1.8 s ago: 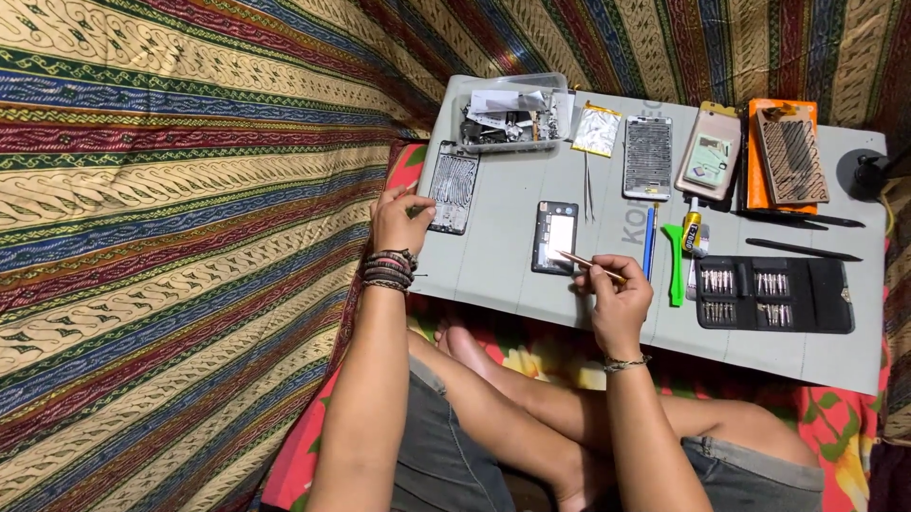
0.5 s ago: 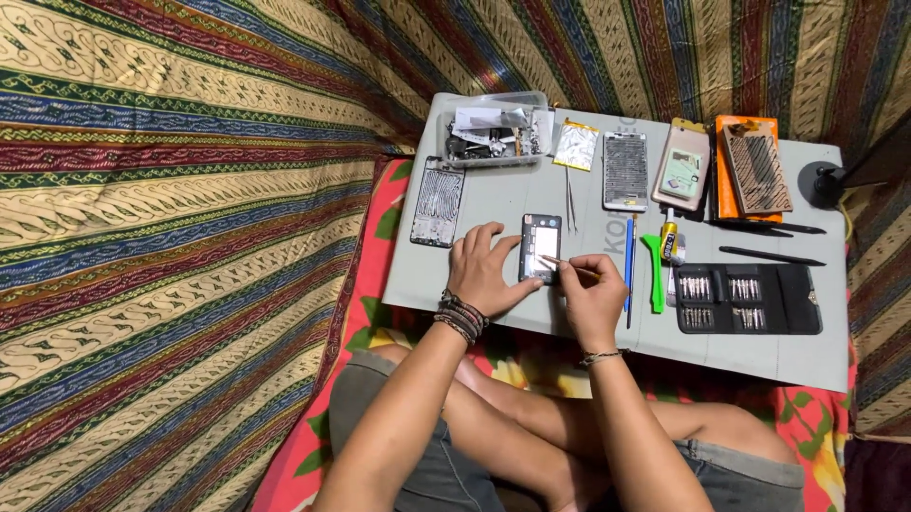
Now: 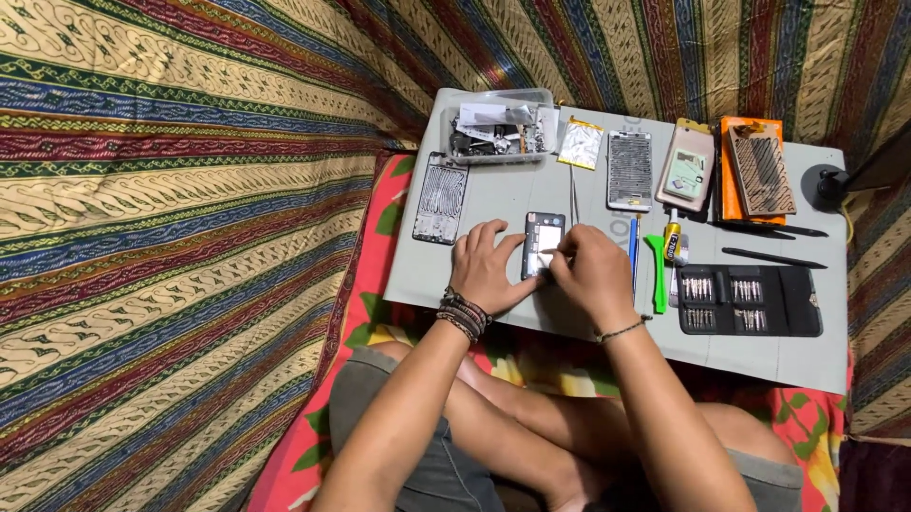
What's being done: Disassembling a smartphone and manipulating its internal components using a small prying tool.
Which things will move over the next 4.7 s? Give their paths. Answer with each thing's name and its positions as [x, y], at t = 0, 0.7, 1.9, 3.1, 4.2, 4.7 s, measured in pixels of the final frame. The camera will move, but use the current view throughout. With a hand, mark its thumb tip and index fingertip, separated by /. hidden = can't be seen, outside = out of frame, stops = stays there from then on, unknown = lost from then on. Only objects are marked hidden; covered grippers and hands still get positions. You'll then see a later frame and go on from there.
thin copper-colored metal tool: [558, 253] [538, 230] [533, 230] [545, 234] [577, 264] [574, 263]
right hand: [558, 255]/[567, 253] [549, 235]/[544, 228] [539, 239]/[540, 228] [558, 242]/[547, 228] [583, 265]/[586, 259] [577, 268]/[580, 261]

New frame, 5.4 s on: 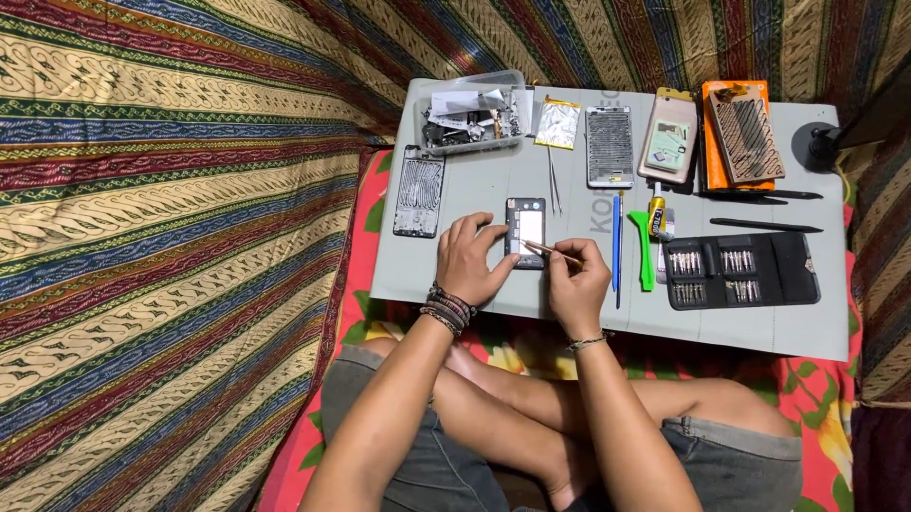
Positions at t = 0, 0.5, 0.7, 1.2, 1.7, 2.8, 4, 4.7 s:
thin copper-colored metal tool: [554, 252] [555, 252] [554, 252] [531, 228] [511, 219] [564, 246] [559, 256] [560, 255]
left hand: [517, 258]/[506, 231] [517, 258]/[505, 230] [517, 260]/[505, 230] [515, 260]/[506, 231] [521, 259]/[506, 232] [515, 259]/[505, 230] [388, 209]/[387, 204] [395, 215]/[394, 211]
right hand: [558, 256]/[558, 250] [560, 255]/[560, 249] [558, 255]/[556, 249] [537, 233]/[539, 222] [523, 220]/[520, 210] [567, 250]/[569, 241] [563, 258]/[565, 252] [563, 257]/[565, 251]

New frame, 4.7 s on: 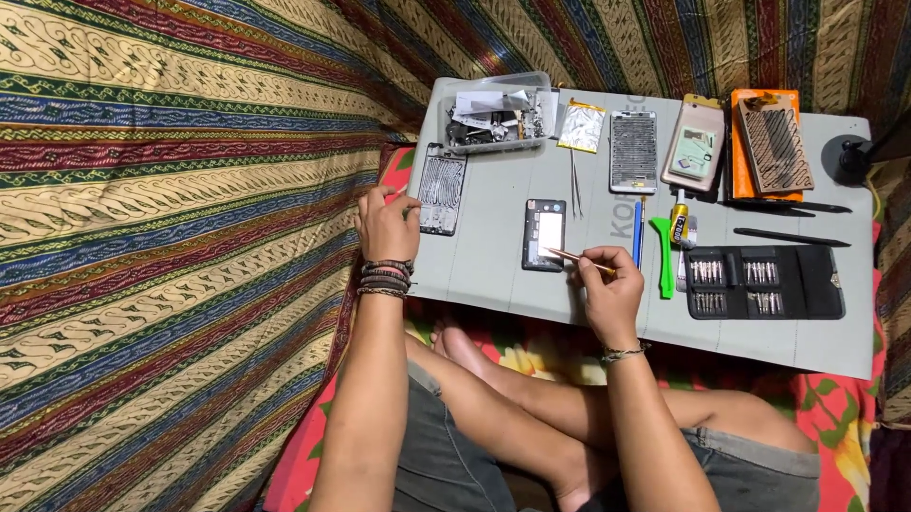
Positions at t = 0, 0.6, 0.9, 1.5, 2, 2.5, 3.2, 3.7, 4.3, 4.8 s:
thin copper-colored metal tool: [581, 260] [574, 240] [554, 219] [534, 206] hidden hidden hidden hidden hidden [539, 214]
left hand: [417, 213]/[416, 209] [544, 265]/[517, 221] [541, 269]/[523, 227] stops
right hand: [583, 262]/[586, 256] [576, 239]/[574, 231] [557, 219]/[553, 208] [545, 208]/[540, 197] [546, 203]/[543, 200] [547, 192]/[553, 202] [542, 193]/[539, 188] [525, 201]/[515, 192] [537, 208]/[530, 199] [552, 213]/[543, 205]

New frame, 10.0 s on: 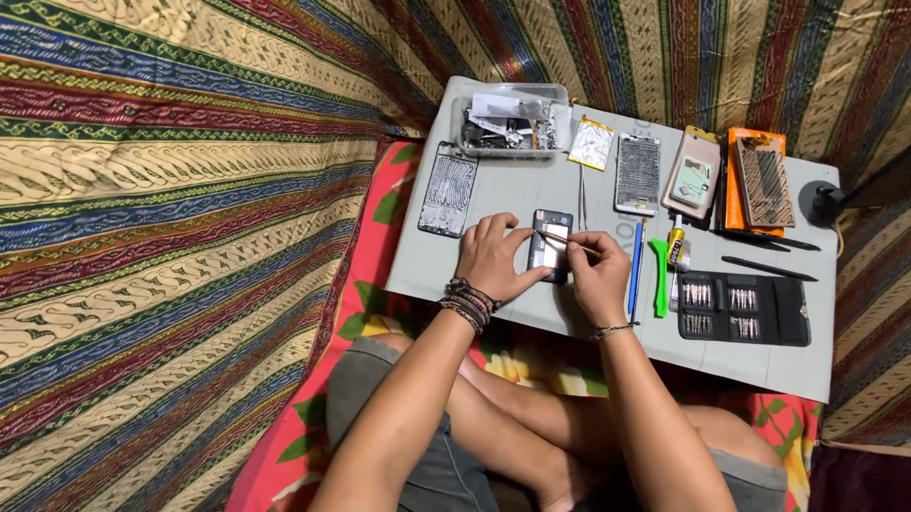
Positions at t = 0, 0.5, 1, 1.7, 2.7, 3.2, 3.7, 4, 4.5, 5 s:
thin copper-colored metal tool: [571, 242] [569, 236] [568, 234] [556, 223] [561, 224] [560, 225] [560, 225] [558, 225] [552, 222] [550, 218]
right hand: [572, 247]/[570, 239] [575, 241]/[571, 235] [575, 240]/[571, 234] [571, 227]/[567, 220] [574, 227]/[570, 221] [573, 228]/[569, 224] [576, 227]/[571, 223] [570, 230]/[568, 224] [568, 221]/[567, 216] [558, 220]/[556, 210]

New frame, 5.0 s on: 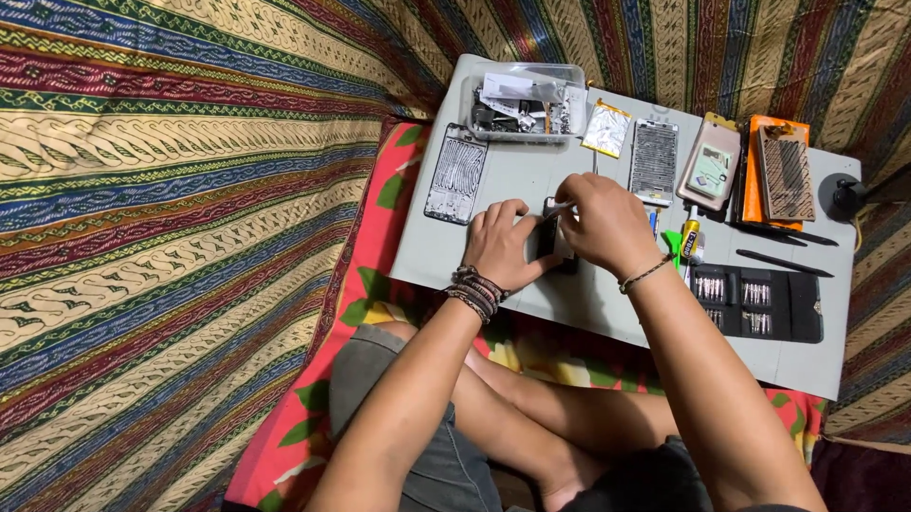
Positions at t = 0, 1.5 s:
thin copper-colored metal tool: [559, 208] [584, 246]
left hand: [558, 261]/[536, 224] [430, 191]/[431, 190]
right hand: [568, 211]/[566, 199] [588, 251]/[588, 244]

